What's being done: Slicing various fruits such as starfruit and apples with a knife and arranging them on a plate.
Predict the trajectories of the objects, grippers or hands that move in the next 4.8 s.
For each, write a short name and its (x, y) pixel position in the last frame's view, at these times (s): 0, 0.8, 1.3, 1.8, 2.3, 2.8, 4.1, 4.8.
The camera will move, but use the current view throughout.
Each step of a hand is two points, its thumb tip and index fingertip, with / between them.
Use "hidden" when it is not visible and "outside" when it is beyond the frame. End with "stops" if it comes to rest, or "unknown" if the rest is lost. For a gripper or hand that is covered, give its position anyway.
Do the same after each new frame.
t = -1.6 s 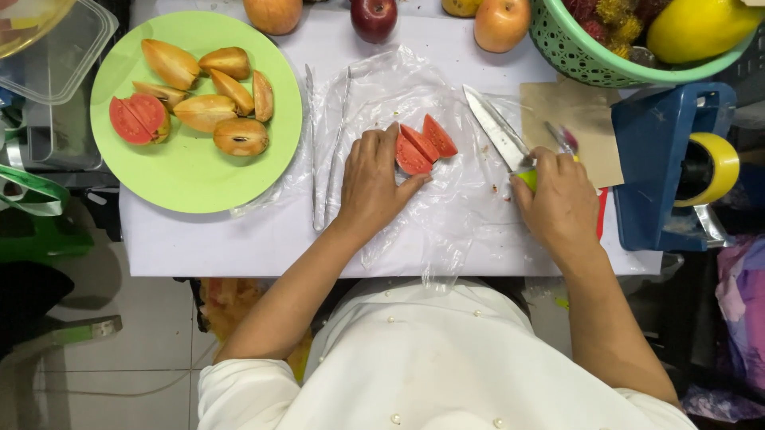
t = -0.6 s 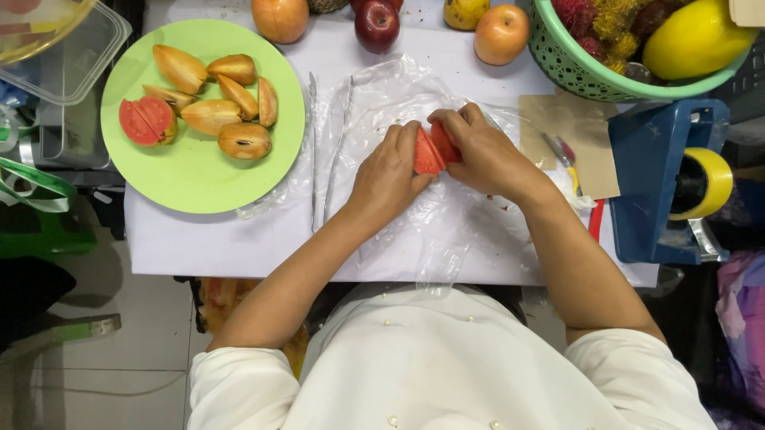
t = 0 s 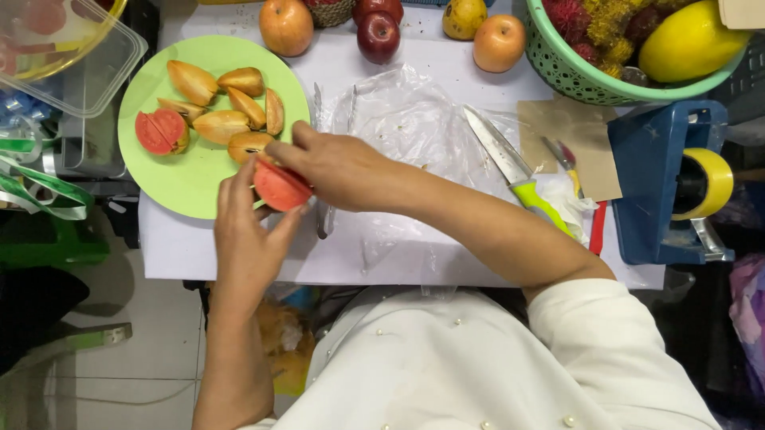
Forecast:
pink guava wedges: (281, 185) (195, 185) (199, 179) stops
knife with green and grey handle: (518, 179) (518, 179) (518, 179) (518, 179) (530, 176) (548, 161) (512, 173) (512, 173)
crumpled white tissue: (564, 201) (564, 201) (564, 201) hidden hidden hidden (576, 199) (588, 192)
left hand: (304, 208)/(252, 152) (215, 206)/(170, 173) (211, 202)/(156, 173) (315, 220)/(287, 187) (404, 250)/(398, 222) (412, 253)/(405, 227) (423, 235)/(411, 199) (428, 156)/(425, 129)
right hand: (325, 177)/(271, 150) (223, 188)/(211, 170) (295, 176)/(275, 149) (513, 183)/(516, 161) (531, 199)/(543, 169) (550, 188)/(558, 163) (588, 208)/(603, 196) (611, 198)/(608, 184)

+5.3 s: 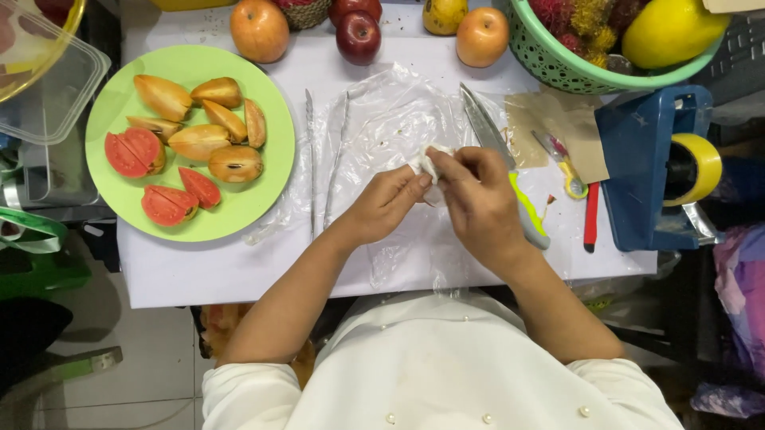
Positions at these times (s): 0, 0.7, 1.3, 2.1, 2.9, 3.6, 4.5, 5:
crumpled white tissue: (429, 171) (596, 137) (597, 147) stops
dark red apple: (357, 38) (357, 38) (357, 38) (398, 35) (403, 8) hidden (407, 22) (407, 22)
red apple with blemish: (355, 8) (355, 8) (355, 8) (355, 8) (355, 8) (353, 3) (410, 129) (409, 147)
left hand: (422, 179)/(440, 181) (418, 160)/(418, 140) (415, 163)/(409, 135) (415, 164)/(408, 133) (415, 162)/(411, 133) (414, 159)/(409, 129) (423, 162)/(376, 95) (423, 172)/(397, 116)
right hand: (446, 174)/(433, 153) (623, 140)/(617, 141) (375, 70)/(390, 20) (398, 69)/(409, 9) (391, 36)/outside (341, 27)/outside (417, 160)/(415, 93) (509, 165)/(519, 150)

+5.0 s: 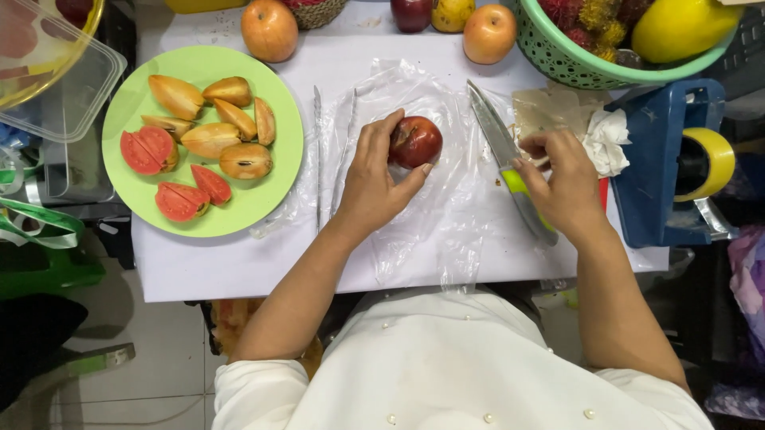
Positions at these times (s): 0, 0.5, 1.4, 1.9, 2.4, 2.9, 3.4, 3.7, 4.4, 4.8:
knife with green and grey handle: (508, 166) (518, 169) (475, 191) (475, 199) (469, 191) (472, 191) (469, 191) (466, 183) (455, 168) (452, 171)
red apple with blemish: (414, 142) (423, 157) (422, 148) (422, 150) (416, 144) stops
left hand: (428, 168)/(401, 112) (431, 183)/(414, 120) (435, 172)/(410, 121) (440, 170)/(410, 126) (432, 161)/(400, 123) (430, 155)/(401, 129) (428, 155)/(397, 130) (427, 152)/(397, 130) stops
right hand: (514, 161)/(524, 145) (524, 197)/(531, 162) (479, 207)/(485, 192) (478, 217)/(484, 203) (471, 206)/(478, 197) (476, 215)/(482, 202) (476, 212)/(482, 201) (472, 211)/(481, 200) (465, 193)/(473, 190) (463, 198)/(474, 194)

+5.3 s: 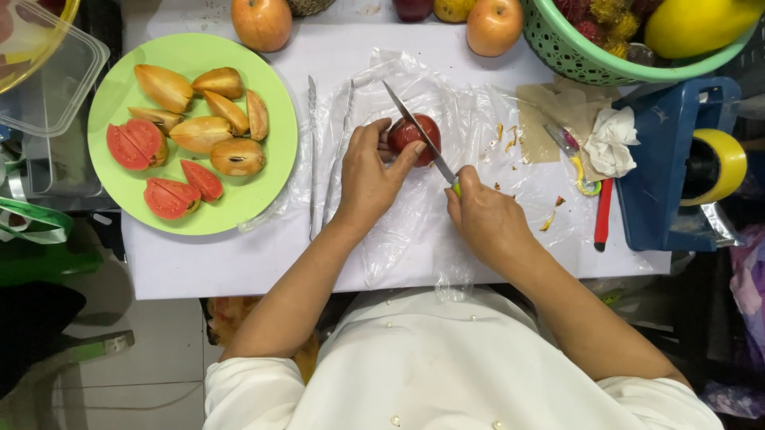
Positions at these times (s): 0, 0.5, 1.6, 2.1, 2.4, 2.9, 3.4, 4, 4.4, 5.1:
left hand: (422, 144)/(387, 124) (423, 146)/(382, 121) (472, 65)/(465, 29) (472, 70)/(469, 36) (472, 72)/(468, 40) (467, 67)/(441, 69) (460, 61)/(444, 61) (459, 61)/(457, 61) (462, 61)/(453, 46) (445, 59)/(431, 50)

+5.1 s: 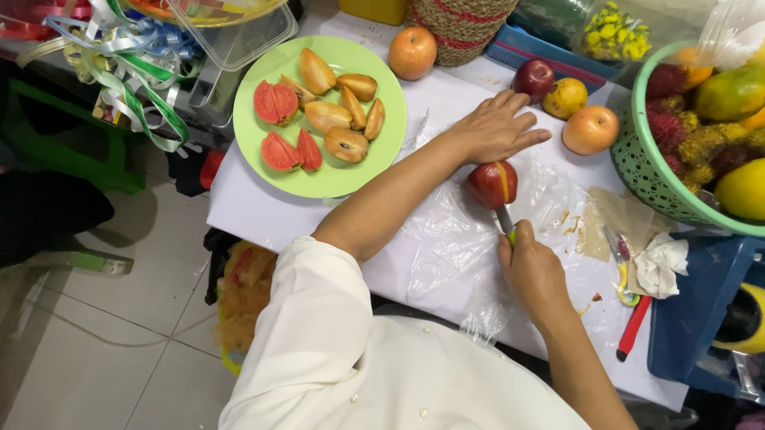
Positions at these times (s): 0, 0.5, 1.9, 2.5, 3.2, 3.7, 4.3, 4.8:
clear plastic container lid: (233, 24) (233, 24) outside hidden hidden hidden hidden hidden
left hand: (546, 136)/(531, 126) (553, 122)/(539, 113) outside (185, 17)/outside (198, 63)/(155, 43) outside (477, 193)/(465, 136) (494, 206)/(478, 152)

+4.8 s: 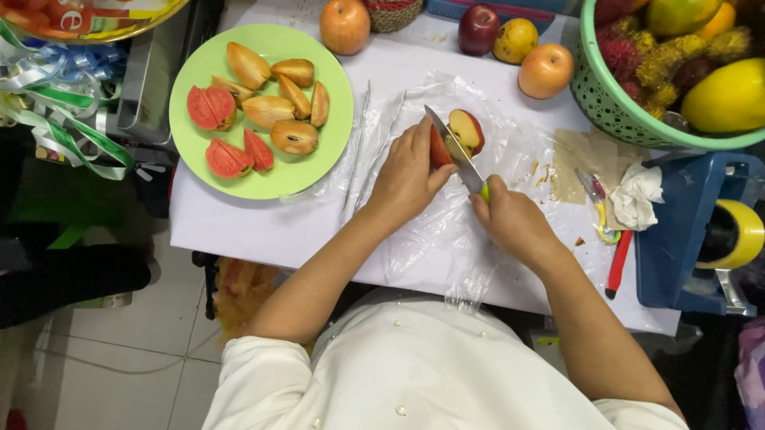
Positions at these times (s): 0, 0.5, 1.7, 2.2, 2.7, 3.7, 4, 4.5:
knife with green and grey handle: (470, 176) (478, 189) (491, 191) (492, 207) (478, 211) (462, 197) (461, 191) (456, 192)
red apple with blemish: (447, 142) (434, 155) (438, 165) (437, 165) (435, 161) (436, 154) (437, 156) (440, 160)
left hand: (455, 170)/(428, 117) (445, 182)/(425, 129) (429, 189)/(433, 128) (427, 188)/(431, 133) (435, 189)/(423, 136) (437, 182)/(421, 134) (436, 181)/(422, 133) (437, 183)/(427, 135)
right hand: (473, 199)/(490, 203) (479, 210)/(492, 217) (494, 211)/(504, 217) (497, 232)/(506, 223) (480, 234)/(489, 226) (467, 222)/(475, 222) (465, 215)/(475, 218) (459, 213)/(471, 214)

